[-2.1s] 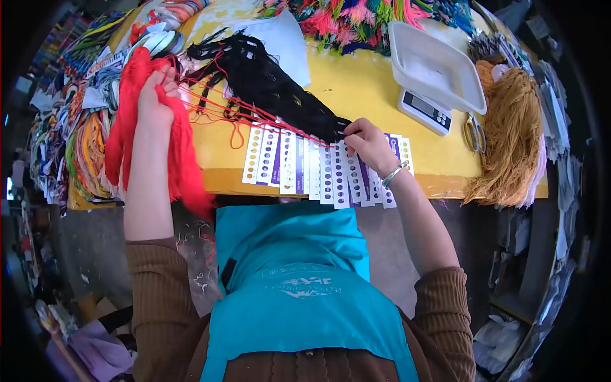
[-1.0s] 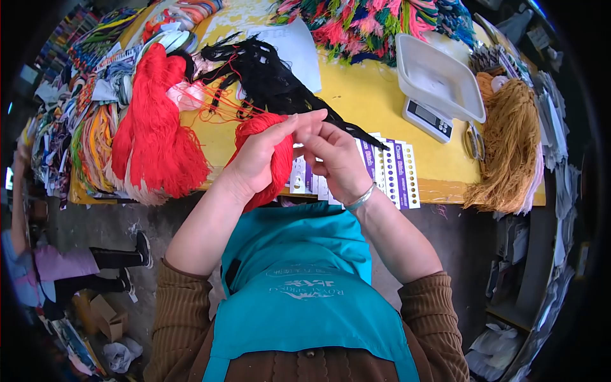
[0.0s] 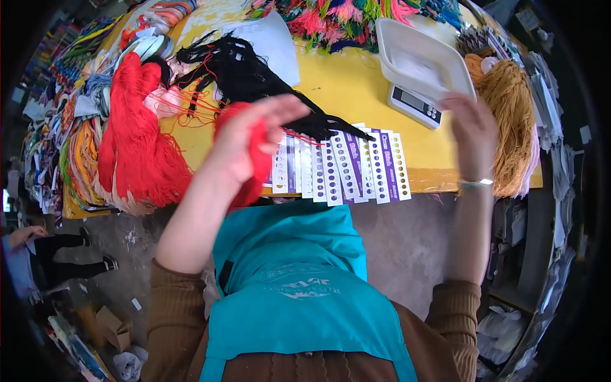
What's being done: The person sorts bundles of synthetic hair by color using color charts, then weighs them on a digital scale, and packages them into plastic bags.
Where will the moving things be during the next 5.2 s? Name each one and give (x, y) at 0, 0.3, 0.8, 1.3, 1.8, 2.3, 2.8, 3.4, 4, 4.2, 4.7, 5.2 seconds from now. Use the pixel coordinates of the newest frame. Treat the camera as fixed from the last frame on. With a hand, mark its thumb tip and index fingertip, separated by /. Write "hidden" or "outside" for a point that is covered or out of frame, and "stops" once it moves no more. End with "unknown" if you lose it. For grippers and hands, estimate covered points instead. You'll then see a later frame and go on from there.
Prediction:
small red thread skein: (246, 148) (263, 163) (271, 159) (275, 146) (281, 146) (171, 143) (252, 153) (255, 160) (170, 155) (268, 149) (282, 156) (280, 161)
loose red thread strands: (196, 110) (196, 110) (196, 110) (196, 110) (196, 110) (245, 112) (228, 116) stops
white and purple punched card: hidden (334, 173) (348, 168) (347, 170) (347, 171) (345, 169) hidden hidden hidden hidden hidden hidden
left hand: (272, 103)/(293, 101) (327, 139)/(331, 143) (336, 142)/(336, 139) (331, 135)/(332, 138) (344, 141)/(343, 150) (150, 65)/(154, 69) (256, 99)/(291, 97) (273, 117)/(305, 116) (129, 87)/(157, 61) (298, 106)/(317, 106) (358, 142)/(355, 147) (355, 140)/(357, 144)
right hand: (455, 106)/(449, 98) (346, 138)/(346, 138) (348, 138)/(349, 139) (344, 138)/(346, 138) (343, 126)/(344, 129) (348, 136)/(345, 130) (300, 134)/(297, 132) (312, 133)/(312, 137) (571, 150)/(566, 145) (446, 126)/(440, 120) (360, 151)/(363, 145) (370, 136)/(371, 138)

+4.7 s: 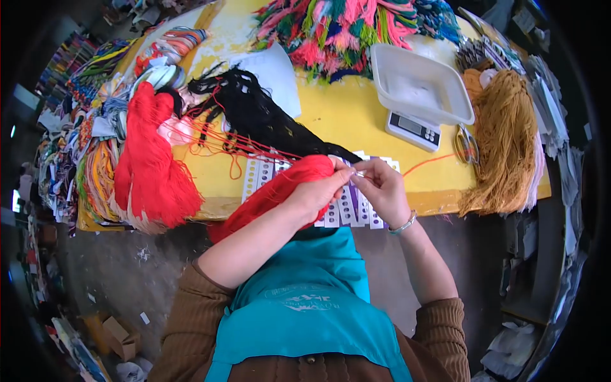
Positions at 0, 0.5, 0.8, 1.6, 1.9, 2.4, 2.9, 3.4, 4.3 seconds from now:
small red thread skein: (282, 185) (281, 190) (289, 189) (294, 180) (295, 177) (293, 177) (296, 172) (193, 168) (252, 185)
loose red thread strands: (234, 146) (234, 146) (234, 146) (234, 146) (234, 146) (234, 146) (234, 146) (259, 149) (242, 145)
white and purple punched card: (361, 201) (371, 199) (371, 200) (355, 200) (355, 200) (353, 204) (351, 198) (347, 197) hidden
left hand: (352, 171)/(349, 176) (350, 169)/(354, 172) (360, 175)/(361, 175) (348, 172)/(350, 173) (349, 170)/(351, 174) (352, 170)/(353, 180) (347, 163)/(345, 173) (178, 107)/(187, 107) (267, 144)/(296, 141)
right hand: (354, 179)/(357, 173) (367, 164)/(368, 166) (368, 164)/(369, 165) (360, 172)/(363, 171) (359, 172)/(360, 172) (349, 167)/(359, 169) (352, 163)/(359, 165) (355, 171)/(358, 168) (291, 161)/(288, 162)

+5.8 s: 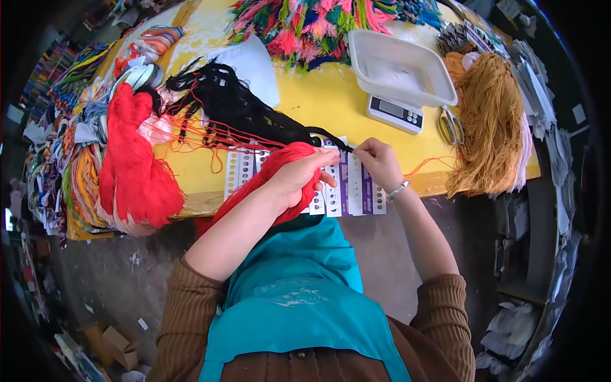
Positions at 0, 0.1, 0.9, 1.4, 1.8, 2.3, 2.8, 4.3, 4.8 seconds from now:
small red thread skein: (272, 169) (278, 168) (283, 167) (275, 163) (277, 164) (276, 164) (281, 175) (102, 238) (107, 283)
white and purple punched card: (354, 183) (355, 184) (348, 190) (339, 190) (340, 192) (341, 192) (340, 191) hidden hidden
left hand: (332, 151)/(337, 156) (339, 152)/(342, 157) (338, 160)/(340, 161) (328, 159)/(329, 161) (334, 152)/(337, 164) (337, 156)/(338, 169) (314, 146)/(310, 157) (122, 271)/(129, 258) (120, 318)/(132, 298)
right hand: (358, 152)/(360, 154) (359, 154)/(361, 157) (347, 161)/(349, 162) (337, 165)/(342, 163) (334, 161)/(342, 159) (336, 151)/(341, 153) (341, 150)/(341, 151) (105, 244)/(99, 242) (127, 263)/(122, 256)

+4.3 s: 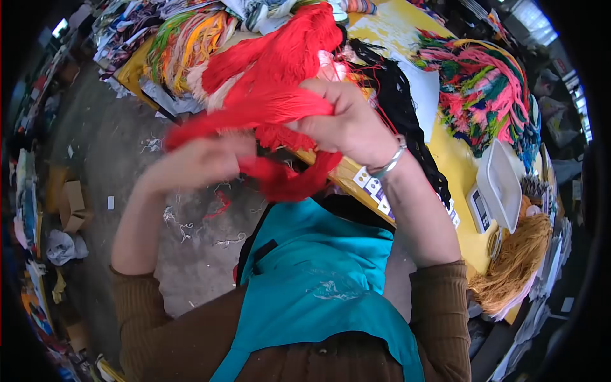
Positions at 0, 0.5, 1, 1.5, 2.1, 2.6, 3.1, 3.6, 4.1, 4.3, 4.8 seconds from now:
small red thread skein: (263, 113) (217, 165) (207, 153) (228, 157) (195, 148) (143, 13) (290, 24) (285, 12) (277, 27) (261, 27) (209, 19)
large red thread bundle: (277, 62) (277, 62) (277, 62) (277, 62) (277, 62) (277, 62) (277, 62) (277, 62) (281, 77) (272, 69) (248, 54)
black thread bundle: (396, 105) (396, 105) (396, 105) (396, 105) (396, 105) (396, 105) (396, 105) (396, 105) (396, 105) (396, 105) (388, 92)
loose red thread strands: (368, 86) (368, 86) (368, 86) (368, 86) (368, 86) (360, 94) (399, 119) (389, 113) stops
left hand: (235, 165)/(247, 156) (244, 237)/(287, 219) (206, 160)/(215, 130) (241, 186)/(249, 180) (154, 125)/(155, 118) outside (308, 5)/outside (306, 10)/outside (322, 46)/outside (306, 43)/outside (237, 16)/(220, 5)
right hand: (295, 127)/(284, 117) (268, 165)/(261, 152) (252, 151)/(247, 137) (233, 174)/(246, 131) (282, 140)/(283, 130) (335, 57)/(332, 54) (434, 90)/(430, 99) (332, 42)/(341, 36) (331, 34)/(341, 28) (299, 7)/outside (307, 72)/(308, 56)

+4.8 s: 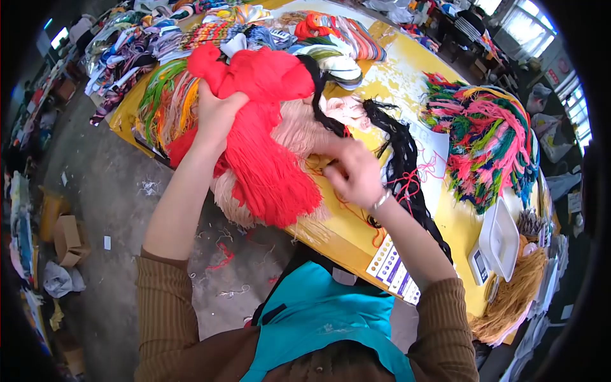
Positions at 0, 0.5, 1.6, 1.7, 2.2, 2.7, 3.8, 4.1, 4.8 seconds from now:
small red thread skein: (210, 91) (135, 59) hidden hidden hidden hidden hidden hidden hidden
large red thread bundle: (260, 138) (155, 111) (225, 100) stops
peach thread skein: (286, 153) (286, 153) (272, 100) (217, 98) (263, 250) (312, 261) (342, 251) (341, 252) (277, 266)
black thread bundle: (403, 167) (400, 174) (406, 186) stops
left hand: (246, 91)/(223, 68) (118, 63)/(128, 60) (240, 94)/(228, 77) (236, 108)/(224, 88) (277, 231)/(299, 194) (360, 157)/(363, 136) (398, 143)/(397, 136) (402, 201)/(402, 184) (281, 287)/(287, 270)
right hand: (329, 169)/(332, 152) (428, 160)/(432, 159) (280, 108)/(289, 74) (270, 153)/(277, 122) (351, 302)/(382, 260) (363, 290)/(382, 263) (375, 265)/(386, 242) (373, 268)/(386, 248) (320, 313)/(324, 293)

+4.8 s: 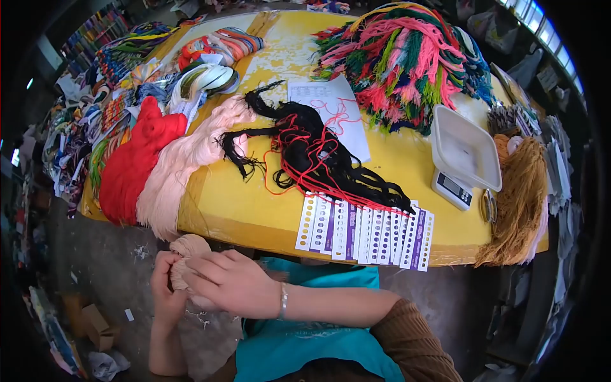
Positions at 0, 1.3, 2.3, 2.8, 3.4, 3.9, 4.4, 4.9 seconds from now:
peach thread skein: (191, 267) (132, 264) (106, 325) (126, 317) (153, 305) (202, 246) (250, 232) (251, 235)
left hand: (187, 282)/(182, 266) (128, 278)/(130, 257) (94, 342)/(100, 305) unknown
right hand: (207, 296)/(188, 275) (139, 273)/(139, 255) (131, 200)/(123, 212) unknown

